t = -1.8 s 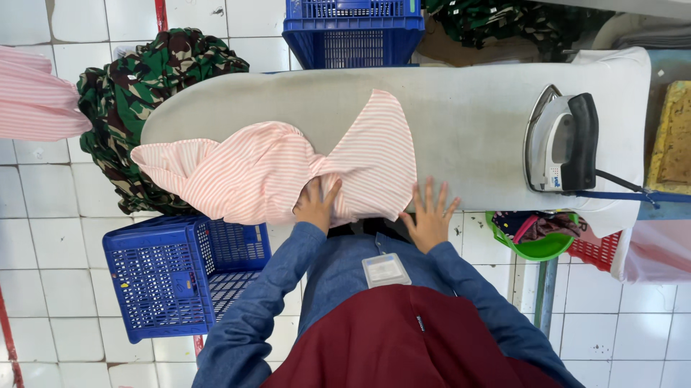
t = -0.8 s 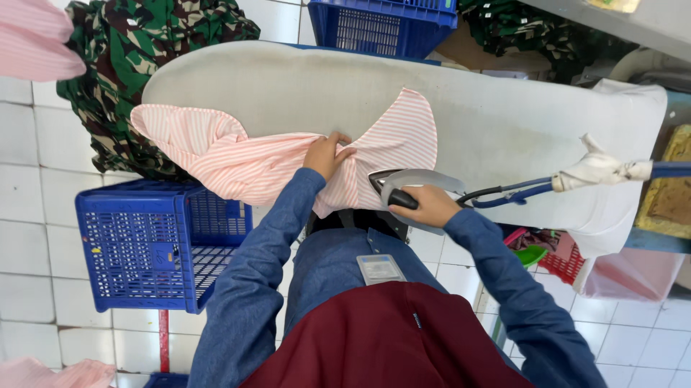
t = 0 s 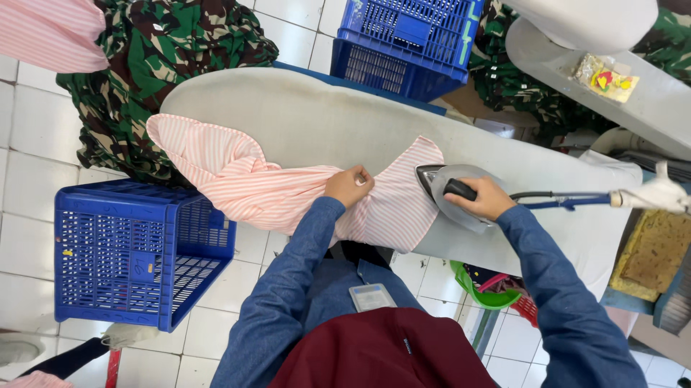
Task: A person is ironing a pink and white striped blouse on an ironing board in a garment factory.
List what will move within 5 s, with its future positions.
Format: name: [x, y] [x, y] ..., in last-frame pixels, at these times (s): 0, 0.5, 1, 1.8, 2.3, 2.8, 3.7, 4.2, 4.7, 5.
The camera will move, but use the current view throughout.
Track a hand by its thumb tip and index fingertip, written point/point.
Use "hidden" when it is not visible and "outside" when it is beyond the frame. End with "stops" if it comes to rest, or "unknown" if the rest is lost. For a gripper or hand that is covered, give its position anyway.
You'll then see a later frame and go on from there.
pink and white striped blouse: [294, 192] [296, 193] [301, 193] [282, 180] [361, 228] [230, 114] [378, 243] [253, 131] [236, 121] [220, 115]
steam iron with black handle: [462, 194] [416, 145] [525, 211] [555, 207] stops
left hand: [376, 186]/[369, 186] [365, 185]/[356, 186] [366, 182]/[358, 183] [351, 184]/[345, 183] [306, 285]/[348, 224] [148, 69]/[145, 52] unknown
right hand: [445, 197]/[451, 193] [404, 145]/[416, 149] [530, 189]/[532, 208] [383, 226]/[400, 235] [482, 175]/[497, 180] outside [217, 308]/[253, 311] [206, 214]/[206, 187] [234, 244]/[237, 241] [255, 153]/[282, 127]

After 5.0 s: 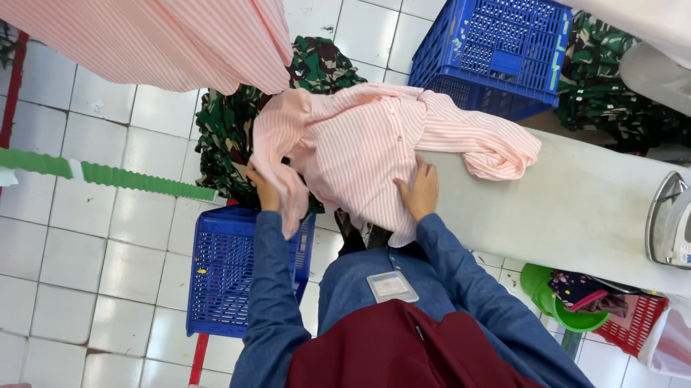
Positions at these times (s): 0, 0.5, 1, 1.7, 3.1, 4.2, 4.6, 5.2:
pink and white striped blouse: [367, 151] [356, 139] [343, 146] [366, 159] [446, 169] [450, 174] [445, 176] [428, 171]
left hand: [275, 167]/[261, 158] [396, 209]/[396, 193] [300, 174]/[306, 178] [345, 174]/[348, 162] [525, 248]/[522, 244] [345, 209]/[340, 209] [321, 143]/[332, 117] [305, 173]/[310, 168]
right hand: [394, 182]/[418, 159] [409, 182]/[412, 173] [343, 210]/[365, 206] [454, 168]/[462, 154] [597, 158]/[613, 145] [573, 255]/[579, 266] [559, 238]/[567, 250] [554, 222]/[567, 237]

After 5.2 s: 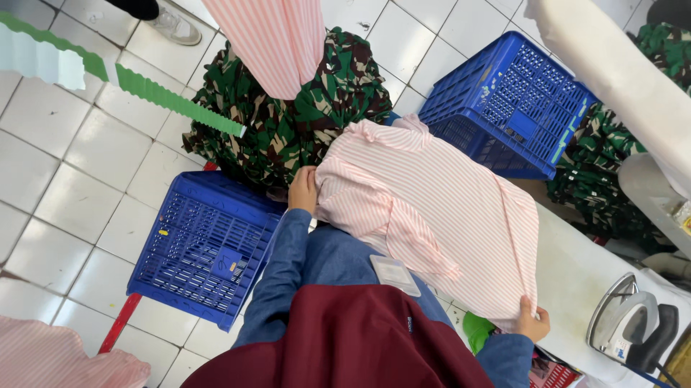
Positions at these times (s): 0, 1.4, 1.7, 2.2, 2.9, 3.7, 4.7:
pink and white striped blouse: [432, 210] [456, 228] [455, 224] [417, 201] [425, 188] [421, 189] [448, 217]
steam iron with black handle: [632, 325] [640, 327] [637, 324] [482, 262] [361, 161] [348, 173] [611, 305]
left hand: [314, 175]/[319, 171] [357, 153]/[358, 145] [350, 159]/[364, 142] [337, 148]/[368, 138] [339, 182]/[329, 186] [333, 225]/[330, 224] [335, 173]/[336, 171]
right hand: [527, 292]/[533, 309] [654, 332]/[687, 348] [669, 310]/[660, 333] [503, 244]/[504, 267] [355, 157]/[374, 170] [329, 188]/[353, 184] [625, 293]/[641, 292]

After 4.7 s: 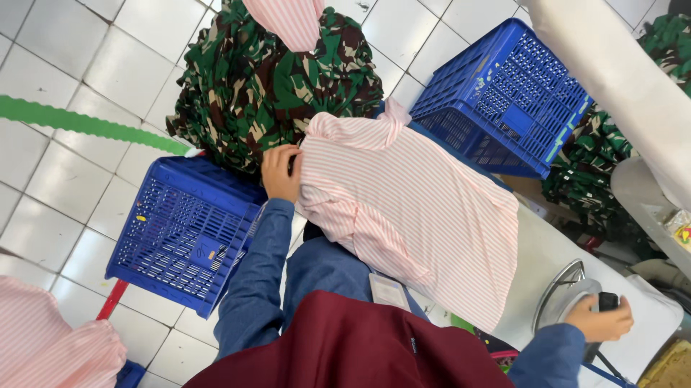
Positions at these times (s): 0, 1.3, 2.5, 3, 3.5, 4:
pink and white striped blouse: [410, 210] [411, 198] [383, 186] [370, 174] [391, 165] [405, 169]
steam iron with black handle: [578, 305] [578, 298] [384, 173] [366, 153] [326, 130] [410, 187]
left hand: [300, 161]/[301, 158] [372, 173]/[382, 149] [311, 123]/[312, 123] [310, 148]/[317, 127] [265, 128]/[272, 115] [382, 142]/[372, 137]
right hand: [595, 293]/[610, 294] [489, 197]/[516, 188] [395, 186]/[410, 198] [371, 179]/[388, 181] [316, 162]/[336, 158] [396, 217]/[410, 206]

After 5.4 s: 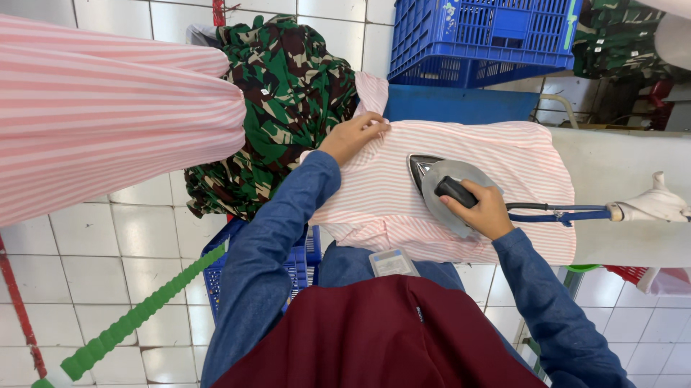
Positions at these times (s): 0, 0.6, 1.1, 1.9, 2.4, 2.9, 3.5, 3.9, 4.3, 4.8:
pink and white striped blouse: [443, 189] [448, 195] [454, 195] [449, 188] [428, 183] [419, 186] [432, 188] [428, 193] [437, 190] [422, 191]
steam iron with black handle: [453, 192] [419, 166] [422, 177] [589, 232] [665, 222] [665, 222] [634, 234] [511, 283] [557, 210] [586, 185]
left hand: [377, 142]/[383, 139] [363, 134]/[364, 135] [370, 117]/[372, 120] [343, 167]/[347, 157] [347, 229]/[337, 239] [324, 241]/[317, 239] [527, 200]/[545, 179] [533, 191]/[545, 167] [559, 129]/[563, 109] [449, 190]/[461, 171]
right hand: [446, 205]/[460, 206] [403, 183]/[418, 175] [407, 203]/[416, 189] [611, 216]/[610, 237] [598, 231]/[625, 212] [540, 269]/[563, 253] [632, 233]/[632, 233] [513, 277]/[508, 278] [566, 196]/[560, 207] [576, 203]/[580, 199]

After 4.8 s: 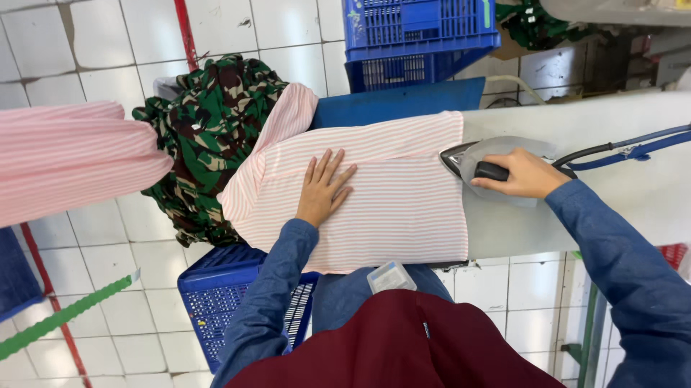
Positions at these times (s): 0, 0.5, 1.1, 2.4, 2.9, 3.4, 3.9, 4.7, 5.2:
pink and white striped blouse: [356, 194] [356, 194] [351, 208] [335, 204] [347, 197] [346, 197] [338, 197] stops
steam iron with black handle: [497, 167] [393, 167] [326, 173] [300, 185] [513, 185] [583, 170] [583, 170] [583, 170] [546, 193]
left hand: [354, 194]/[359, 173] [266, 182]/[270, 163] [268, 203]/[259, 209] [224, 203]/[227, 189] [228, 200]/[231, 193] [240, 179]/[235, 182] [245, 274]/[237, 269] [399, 267]/[395, 249] [406, 265]/[408, 222]
right hand: [475, 189]/[485, 183] [369, 206]/[380, 190] [293, 203]/[306, 188] [270, 212]/[284, 198] [504, 169]/[510, 180] [459, 190]/[474, 197] [456, 271]/[463, 282] [463, 229]/[474, 199] [539, 207]/[550, 216]

